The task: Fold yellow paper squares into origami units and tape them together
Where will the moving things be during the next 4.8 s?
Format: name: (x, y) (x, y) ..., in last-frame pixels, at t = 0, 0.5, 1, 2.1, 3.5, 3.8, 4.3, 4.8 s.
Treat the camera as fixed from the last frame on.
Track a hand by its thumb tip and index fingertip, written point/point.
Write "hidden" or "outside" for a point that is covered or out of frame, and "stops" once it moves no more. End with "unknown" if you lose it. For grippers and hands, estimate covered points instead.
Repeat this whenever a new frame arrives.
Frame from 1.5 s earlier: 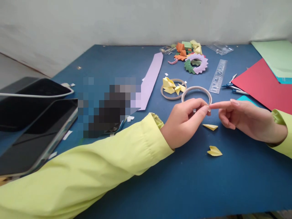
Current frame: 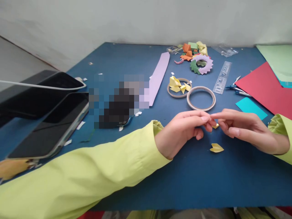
yellow folded origami unit: (217, 148) (217, 148) (217, 148) (217, 148) (218, 133) (218, 134) (218, 132) (217, 131)
left hand: (209, 119)/(215, 126) (211, 118)/(210, 125) (214, 128)/(215, 137) (203, 128)/(192, 133) (216, 138)/(215, 151) (216, 139)/(213, 153) (217, 137)/(214, 152) (215, 135)/(215, 146)
right hand: (229, 130)/(212, 118) (229, 126)/(211, 118) (224, 131)/(213, 131) (222, 149)/(208, 120) (225, 134)/(220, 124) (226, 133)/(222, 130) (225, 134)/(221, 133) (224, 133)/(221, 132)

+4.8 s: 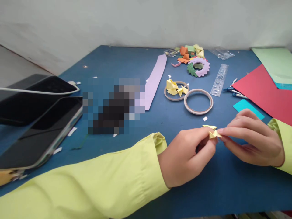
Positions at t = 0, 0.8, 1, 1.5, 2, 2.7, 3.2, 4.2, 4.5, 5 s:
yellow folded origami unit: (215, 134) (216, 132) (216, 132) (215, 132) (214, 131) (213, 132) (213, 131) (212, 135) (213, 133) (205, 125)
left hand: (213, 139)/(214, 151) (211, 135)/(213, 131) (211, 135)/(213, 137) (212, 134)/(211, 139) (210, 133)/(210, 138) (210, 135)/(210, 140) (210, 134)/(208, 138) (210, 139)/(215, 132) (209, 137)/(211, 134) (204, 129)/(204, 130)
right hand: (222, 137)/(219, 136) (222, 134)/(219, 134) (221, 135)/(219, 134) (221, 136)/(219, 133) (221, 135)/(219, 133) (222, 138)/(218, 134) (225, 137)/(220, 135) (219, 136)/(220, 137) (222, 135)/(221, 135) (214, 132)/(212, 123)

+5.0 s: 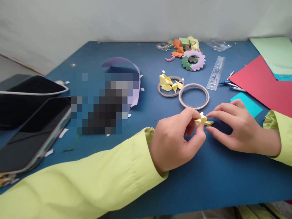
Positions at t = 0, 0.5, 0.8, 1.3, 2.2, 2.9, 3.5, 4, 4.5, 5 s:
yellow folded origami unit: (201, 120) (199, 117) (194, 113) (196, 113) (200, 120) (205, 127) (206, 127) (204, 129) (204, 128) (204, 125)
yellow folded origami unit: (209, 123) (208, 118) (204, 114) (204, 117) (211, 118) (209, 120) (209, 121) (207, 125) (207, 125) (206, 121)
left hand: (199, 124)/(199, 126) (202, 118)/(200, 122) (198, 114)/(194, 115) (201, 115)/(198, 115) (205, 123)/(205, 125) (206, 129)/(210, 130) (203, 128)/(209, 128) (202, 128)/(205, 131) (202, 127)/(204, 129) (201, 125)/(203, 128)
right hand: (211, 127)/(208, 118) (214, 122)/(212, 122) (212, 120)/(206, 110) (212, 119)/(207, 117) (211, 121)/(207, 115) (214, 121)/(213, 121) (214, 123)/(210, 122) (218, 125)/(211, 128) (217, 127)/(209, 126) (214, 123)/(207, 121)

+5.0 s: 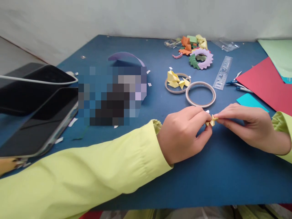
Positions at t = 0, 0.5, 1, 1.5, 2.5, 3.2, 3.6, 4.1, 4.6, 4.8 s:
yellow folded origami unit: (214, 119) (214, 121) (214, 121) (215, 120) (216, 118) (218, 120) stops
left hand: (208, 123)/(209, 126) (213, 124)/(209, 127) (213, 124)/(209, 128) (211, 121)/(210, 124) (213, 123)/(215, 123) (209, 126)/(216, 128) (212, 123)/(216, 121) (212, 124)/(216, 125) stops
right hand: (221, 121)/(214, 119) (223, 123)/(216, 124) (223, 124)/(216, 123) (224, 125)/(216, 127) (224, 123)/(217, 123) (224, 126)/(220, 127) (224, 125)/(221, 126) (223, 126)/(221, 127) stops

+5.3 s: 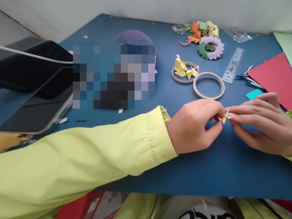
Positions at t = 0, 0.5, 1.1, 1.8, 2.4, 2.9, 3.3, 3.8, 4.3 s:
yellow folded origami unit: (223, 119) (223, 118) (224, 119) (225, 125) (227, 121) (226, 121) (225, 120) stops
left hand: (218, 119)/(224, 122) (219, 117)/(224, 122) (219, 117)/(225, 122) (221, 124)/(224, 128) (221, 121)/(222, 126) (221, 122)/(219, 131) (220, 119)/(216, 130) stops
right hand: (231, 121)/(231, 124) (232, 121)/(228, 119) (229, 120)/(224, 119) (232, 117)/(226, 113) (234, 117)/(223, 116) (234, 120)/(224, 115) (234, 123)/(220, 114) (232, 122)/(223, 108) (231, 123)/(220, 114)

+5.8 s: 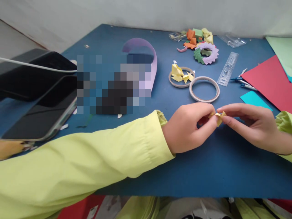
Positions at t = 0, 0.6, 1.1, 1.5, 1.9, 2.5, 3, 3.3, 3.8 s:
tape roll: (204, 89) (204, 89) (204, 89) (204, 89) (206, 94) (213, 95) (213, 99) (215, 100) (208, 99)
yellow folded origami unit: (219, 120) (218, 122) (217, 123) (205, 122) stops
yellow folded origami unit: (222, 115) (220, 117) (218, 118) (210, 119) (210, 119) hidden hidden hidden hidden
left hand: (216, 117)/(214, 127) (216, 117)/(216, 129) (215, 120)/(211, 128) (207, 114)/(206, 117) (208, 104)/(207, 106) (216, 109)/(213, 115) (218, 111)/(216, 116) (219, 107)/(217, 116) (211, 103)/(213, 110)
right hand: (224, 120)/(219, 112) (224, 121)/(221, 119) (221, 121)/(219, 122) (222, 122)/(212, 115) (224, 111)/(215, 103) (227, 114)/(217, 114) (227, 111)/(219, 114) (231, 114)/(223, 121) (237, 107)/(218, 110)

